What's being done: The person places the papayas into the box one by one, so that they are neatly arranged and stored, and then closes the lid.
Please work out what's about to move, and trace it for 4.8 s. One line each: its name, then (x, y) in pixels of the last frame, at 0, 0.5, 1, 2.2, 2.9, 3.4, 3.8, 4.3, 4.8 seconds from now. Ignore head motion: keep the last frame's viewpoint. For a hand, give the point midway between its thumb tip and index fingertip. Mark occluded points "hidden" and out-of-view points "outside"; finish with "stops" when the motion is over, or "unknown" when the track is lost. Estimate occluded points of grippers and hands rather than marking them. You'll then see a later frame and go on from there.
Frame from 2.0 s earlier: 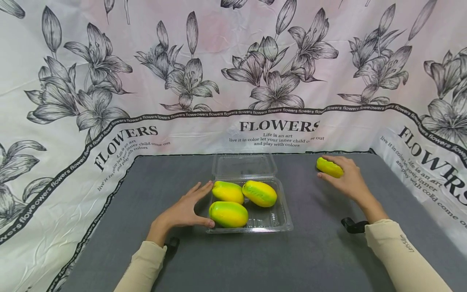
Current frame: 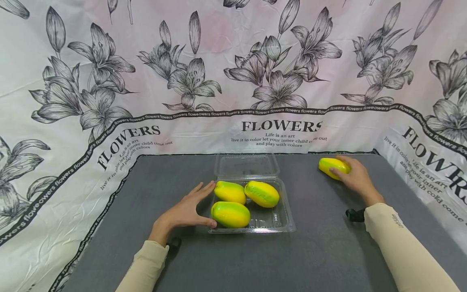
yellow-green papaya: (334, 168) (333, 169) (330, 168) (307, 172) (285, 187) (273, 198) (265, 207) (266, 211) (266, 214)
right hand: (335, 161) (334, 162) (330, 161) (309, 167) (288, 182) (275, 194) (269, 204) (270, 210) (271, 213)

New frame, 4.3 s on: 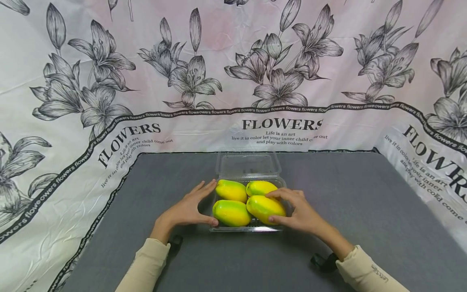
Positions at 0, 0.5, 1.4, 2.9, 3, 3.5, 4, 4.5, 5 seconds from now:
right hand: (270, 208) (271, 211) (281, 186) (281, 163) (280, 163) (281, 159) (283, 157) (286, 159) (291, 166)

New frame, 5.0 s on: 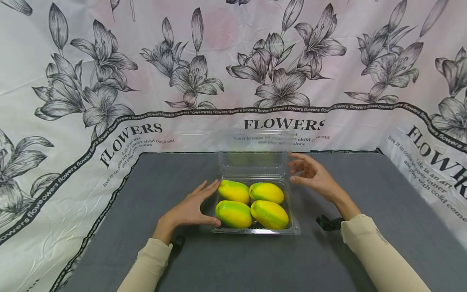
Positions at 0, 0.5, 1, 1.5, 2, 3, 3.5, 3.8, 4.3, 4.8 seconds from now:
yellow-green papaya: (269, 215) (269, 215) (269, 215) (269, 215) (269, 215) (269, 208) (269, 206) stops
clear plastic clamshell box: (254, 203) (255, 201) (254, 201) (254, 201) (254, 200) (253, 198) (253, 197) stops
right hand: (293, 166) (296, 179) (296, 191) (295, 194) (295, 192) (293, 200) (292, 197) stops

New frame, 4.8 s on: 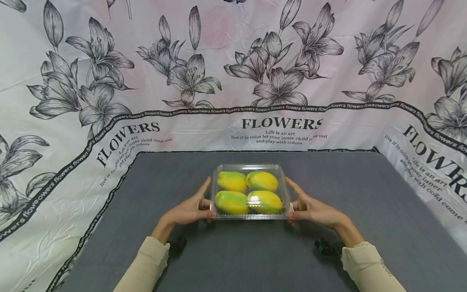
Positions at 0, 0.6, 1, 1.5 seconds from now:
yellow-green papaya: (265, 203) (262, 194) stops
clear plastic clamshell box: (250, 192) (249, 184) stops
left hand: (218, 194) (219, 199) stops
right hand: (290, 194) (287, 201) stops

